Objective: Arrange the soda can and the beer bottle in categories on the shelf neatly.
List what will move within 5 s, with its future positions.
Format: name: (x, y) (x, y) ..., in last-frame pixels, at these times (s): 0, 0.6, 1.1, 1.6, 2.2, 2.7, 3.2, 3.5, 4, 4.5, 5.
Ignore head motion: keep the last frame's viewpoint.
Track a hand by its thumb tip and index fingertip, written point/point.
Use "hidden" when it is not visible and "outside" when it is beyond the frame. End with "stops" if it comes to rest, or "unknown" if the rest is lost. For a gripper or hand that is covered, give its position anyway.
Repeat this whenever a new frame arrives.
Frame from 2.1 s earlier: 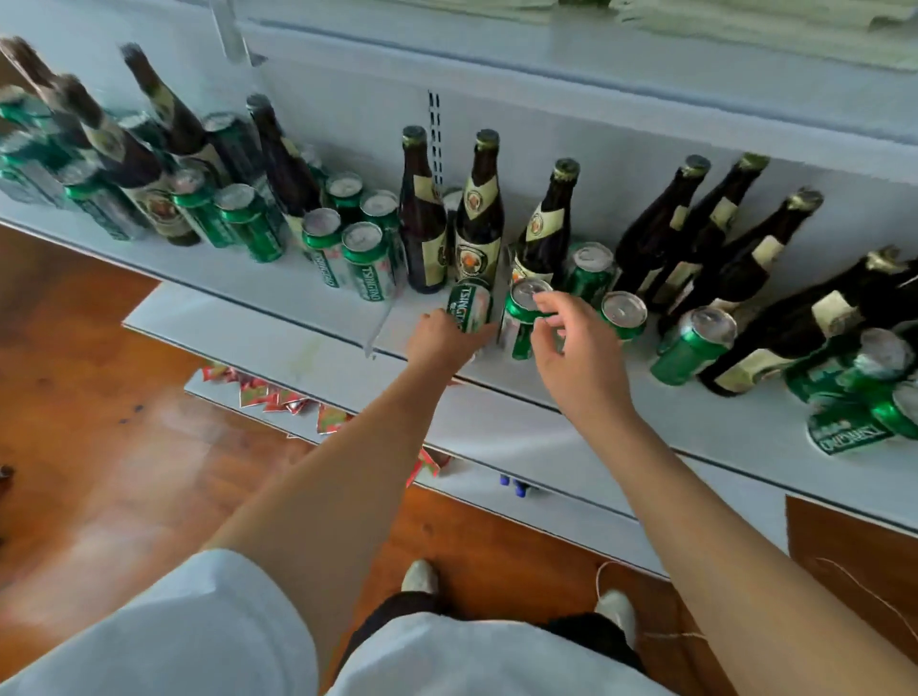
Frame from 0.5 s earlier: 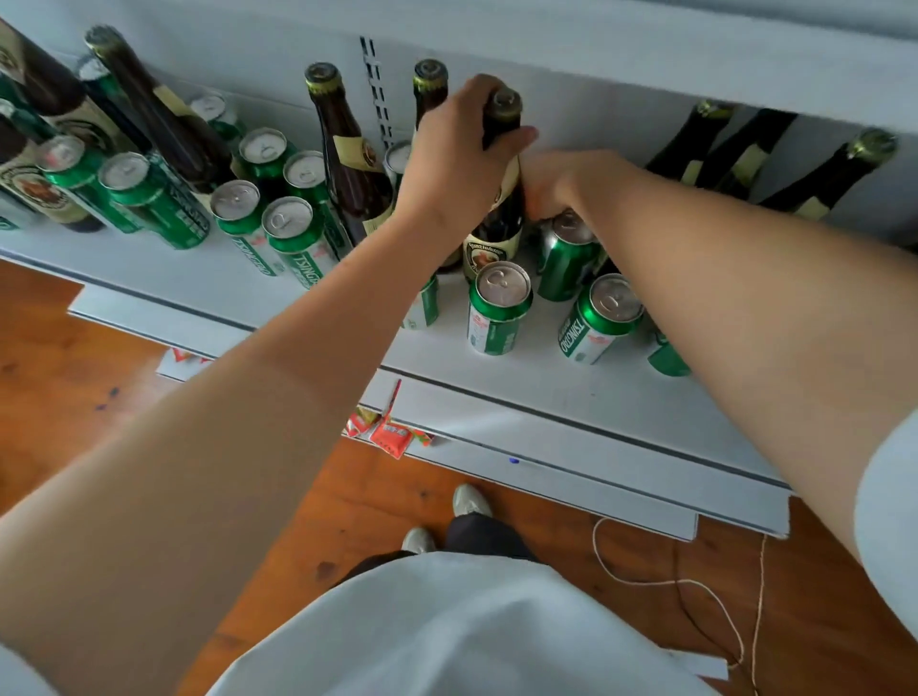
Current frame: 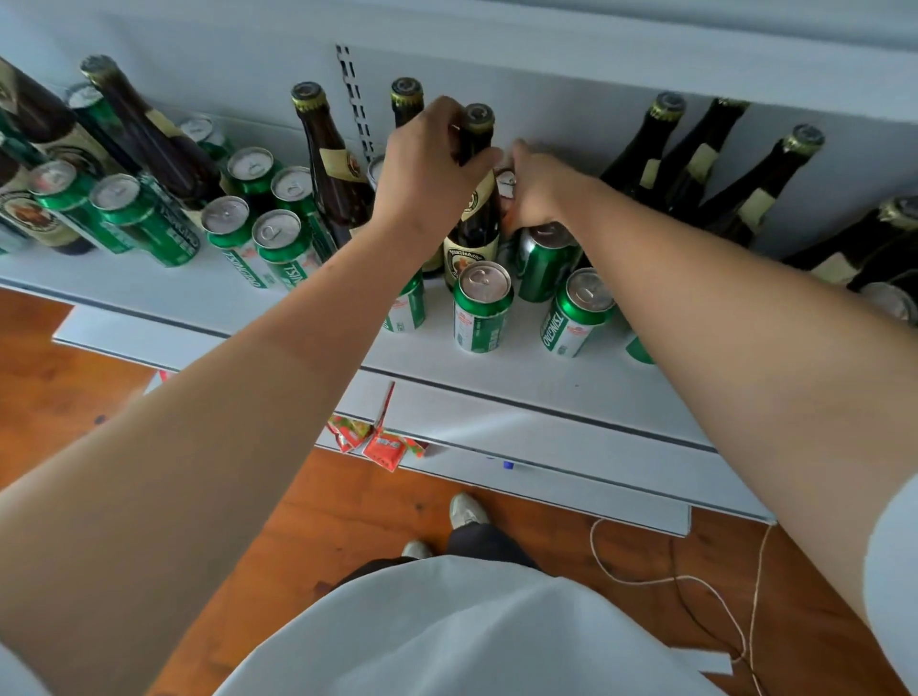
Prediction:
green beer can: hidden hidden (1, 162) (120, 176) (93, 141) (76, 153) (53, 146) (53, 146) hidden hidden hidden
left hand: (495, 147)/(464, 127) (313, 241)/(319, 214) (86, 272)/(63, 244) outside outside outside outside outside outside outside outside
right hand: (502, 237)/(511, 173) (502, 111)/(512, 107) (77, 191)/(90, 144) (106, 134)/(129, 134) (91, 155)/(132, 95) (98, 172)/(131, 127) outside outside outside outside outside

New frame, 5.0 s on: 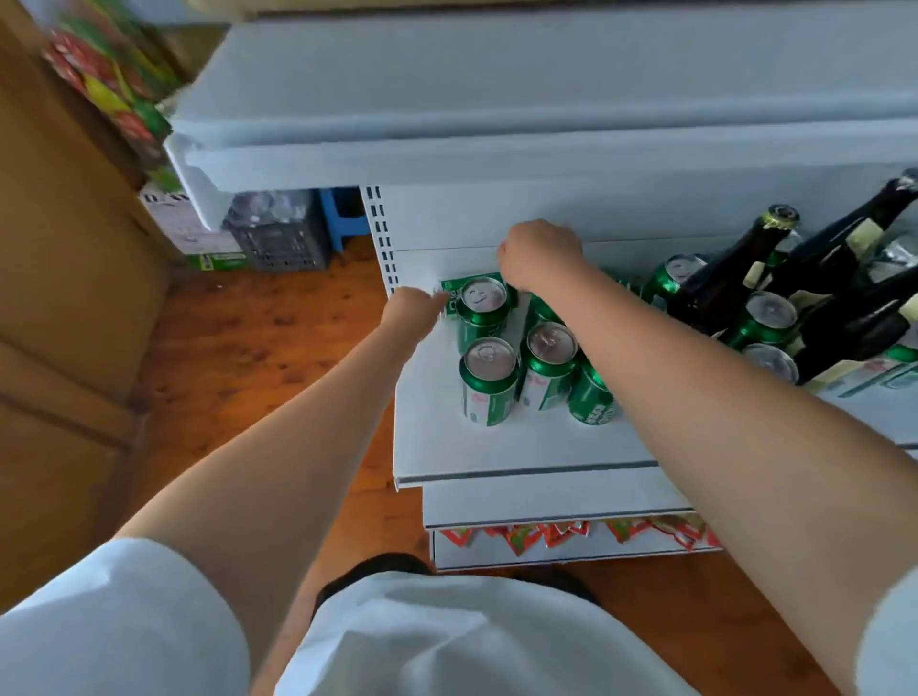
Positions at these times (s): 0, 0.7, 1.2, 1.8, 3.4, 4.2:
green beer can: (559, 305) (559, 305) (559, 305) (559, 305) (466, 260) (453, 322)
green beer can: (603, 284) (603, 284) (582, 277) (576, 282) (566, 294) (625, 276)
left hand: (444, 293)/(441, 314) (458, 314)/(441, 329) (420, 277)/(415, 263) (472, 243)/(495, 230) (477, 227)/(445, 229) (476, 311)/(439, 293)
right hand: (515, 247)/(515, 252) (451, 230)/(461, 254) (588, 284)/(607, 284) (574, 278)/(583, 282) (532, 270)/(554, 247) (747, 273)/(754, 270)

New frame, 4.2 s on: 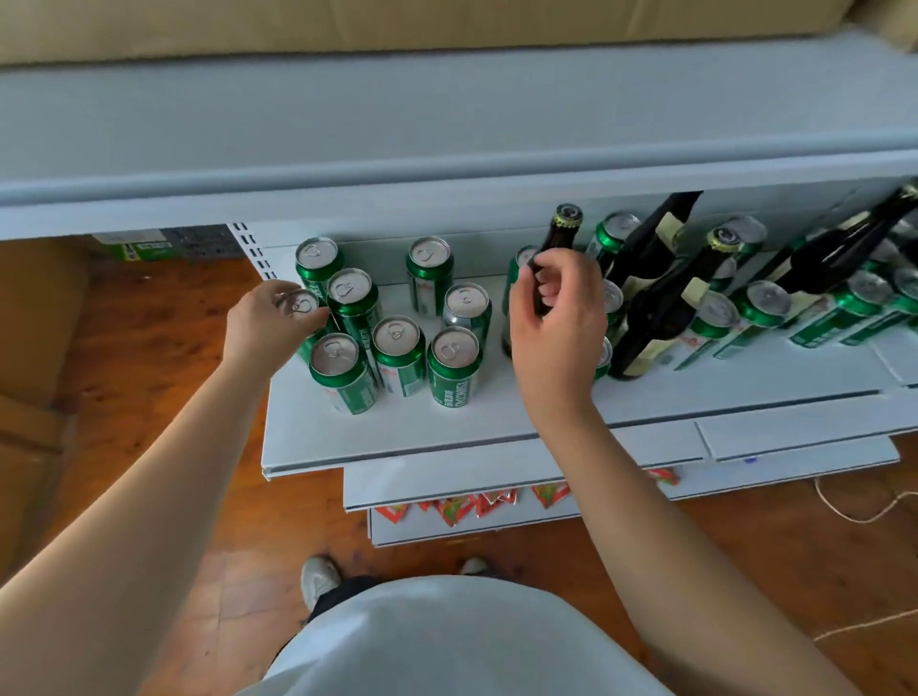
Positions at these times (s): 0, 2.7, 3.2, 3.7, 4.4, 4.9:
green beer can: hidden (601, 259) (593, 269) (585, 278) (581, 271) (588, 269)
right hand: (530, 268)/(541, 265) (579, 325)/(591, 298) (606, 320)/(613, 296) (589, 328)/(601, 304) (583, 327)/(600, 302) (574, 320)/(606, 298)

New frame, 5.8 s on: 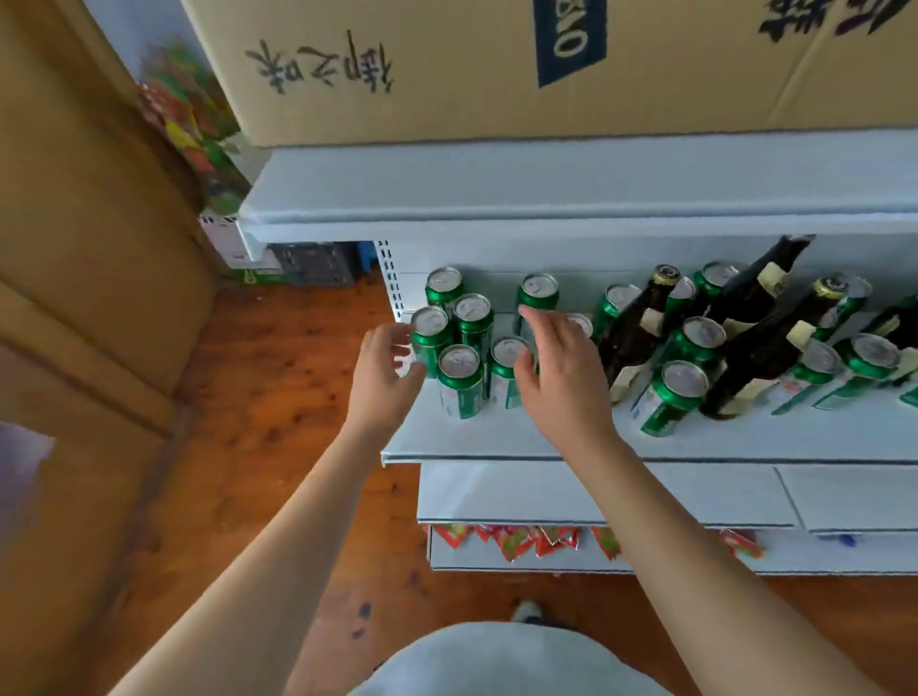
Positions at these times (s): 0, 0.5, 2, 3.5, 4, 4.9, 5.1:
green beer can: (459, 380) (453, 380) (434, 393) stops
green beer can: (506, 370) (500, 373) (483, 392) stops
green beer can: (549, 388) (549, 388) (549, 388) (528, 392) (525, 383) stops
green beer can: (536, 299) (536, 299) (531, 304) (480, 294) stops
green and silver can: (577, 329) (577, 329) (577, 329) (577, 329) (577, 329) (573, 305) (571, 301)
green beer can: (670, 397) (670, 397) (670, 397) (670, 397) (667, 393) (617, 421) (590, 387)
left hand: (420, 358)/(411, 333) (468, 398)/(443, 358) (441, 279)/(422, 272) (459, 381)/(449, 355) (544, 337)/(540, 295) (581, 315)/(564, 261) (525, 296)/(523, 273)
right hand: (530, 346)/(528, 310) (486, 381)/(495, 327) (547, 258)/(559, 269) (531, 405)/(530, 365) (667, 400)/(689, 369) (608, 438)/(640, 391) (579, 406)/(616, 350)

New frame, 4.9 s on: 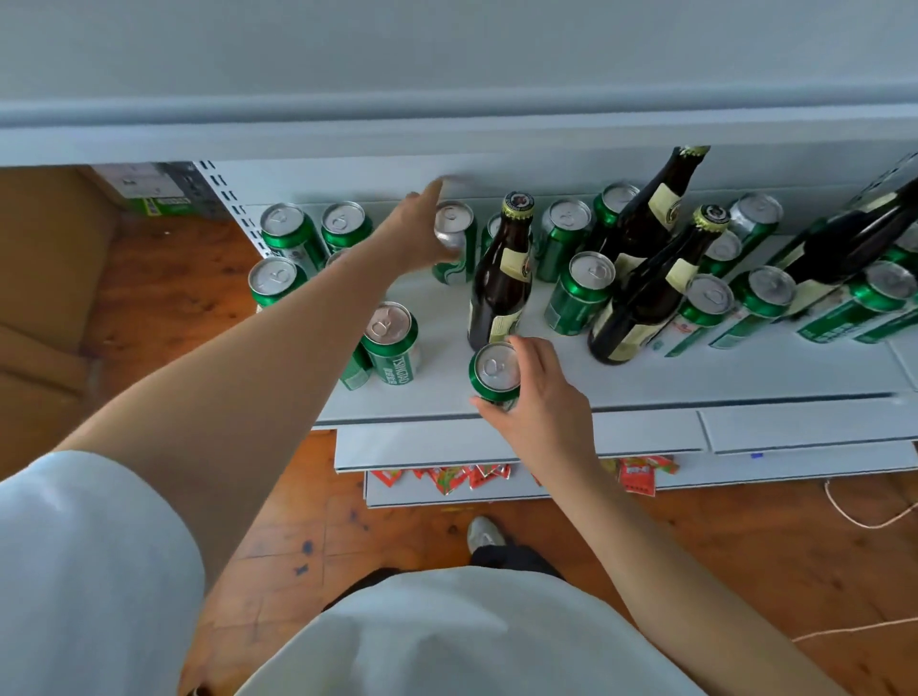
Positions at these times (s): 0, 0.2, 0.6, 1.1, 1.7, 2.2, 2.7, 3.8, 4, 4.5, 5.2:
green beer can: (495, 376) (442, 346) (371, 223) (399, 273) (409, 279) stops
green beer can: (693, 314) (693, 314) (693, 314) (693, 314) (693, 314) (693, 314) (724, 333) (459, 320) (461, 315) (457, 324) (457, 324)
brown beer bottle: (502, 276) (502, 276) (502, 276) (502, 276) (503, 277) (521, 266) (523, 266) (523, 266) (522, 263) (544, 315) (657, 290)
brown beer bottle: (650, 290) (650, 290) (650, 290) (650, 290) (650, 290) (650, 290) (650, 290) (650, 290) (650, 290) (650, 290) (731, 313)
left hand: (457, 253)/(439, 185) (370, 234)/(372, 203) (350, 318)/(306, 270) (340, 319)/(307, 273) (529, 305)/(494, 241) (543, 296)/(512, 249) (492, 339)/(481, 298) (468, 351)/(450, 376) (449, 305)/(447, 327) (476, 252)/(500, 228) (701, 282)/(668, 245)
right hand: (475, 399)/(512, 344) (416, 374)/(460, 304) (361, 250)/(392, 188) (400, 287)/(418, 260) (620, 340)/(626, 321) (692, 337)/(738, 293) (712, 352)/(757, 311) (511, 324)/(531, 301) (501, 266)/(564, 217) (528, 303)/(557, 283) (727, 296)/(757, 281)

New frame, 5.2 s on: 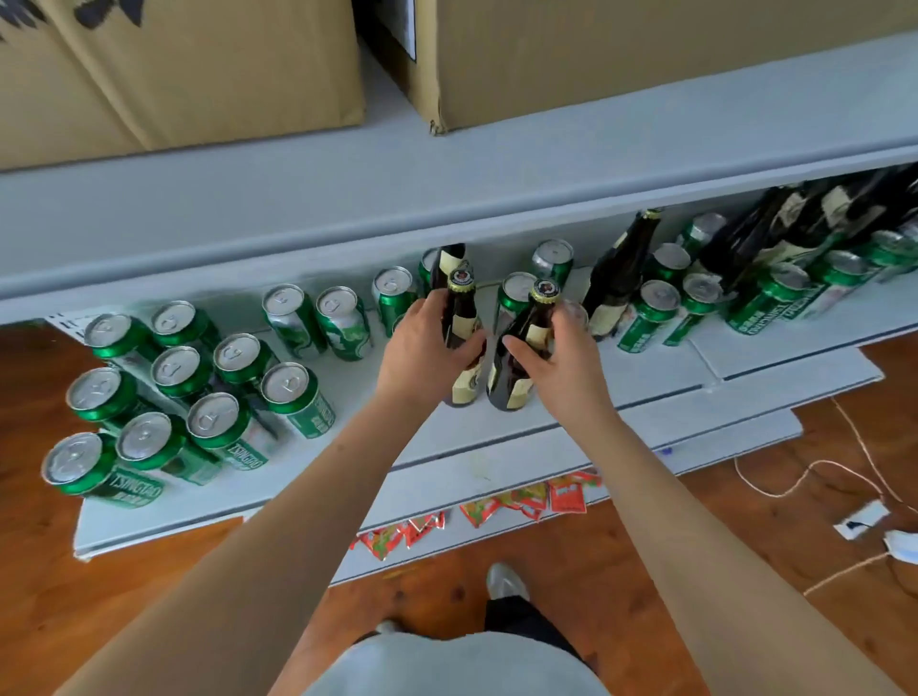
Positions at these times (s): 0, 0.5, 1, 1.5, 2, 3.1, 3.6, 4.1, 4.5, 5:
green beer can: (556, 333) (556, 333) (580, 350) (356, 364) (340, 330) (246, 309) (255, 318) stops
green beer can: (413, 339) (413, 339) (413, 339) (413, 339) (413, 339) (413, 339) (413, 339) (412, 354) (409, 364) (336, 366)
brown beer bottle: (460, 339) (466, 323) stops
brown beer bottle: (522, 349) (517, 312) stops
left hand: (481, 329)/(455, 301) (484, 310)/(460, 295) (456, 396)/(464, 374) (237, 322)/(214, 306) (309, 315)/(282, 299) (289, 382)/(220, 339) (388, 349)/(381, 305) (404, 363)/(426, 311) (418, 378)/(422, 338) (345, 377)/(339, 322)
right hand: (505, 337)/(527, 320) (548, 292)/(552, 268) (563, 359)/(573, 317) (349, 391)/(335, 332) (324, 354)/(327, 301) (214, 320)/(243, 288) (448, 405)/(430, 387) (558, 380)/(537, 364) (564, 360)/(544, 348) (424, 391)/(406, 386)

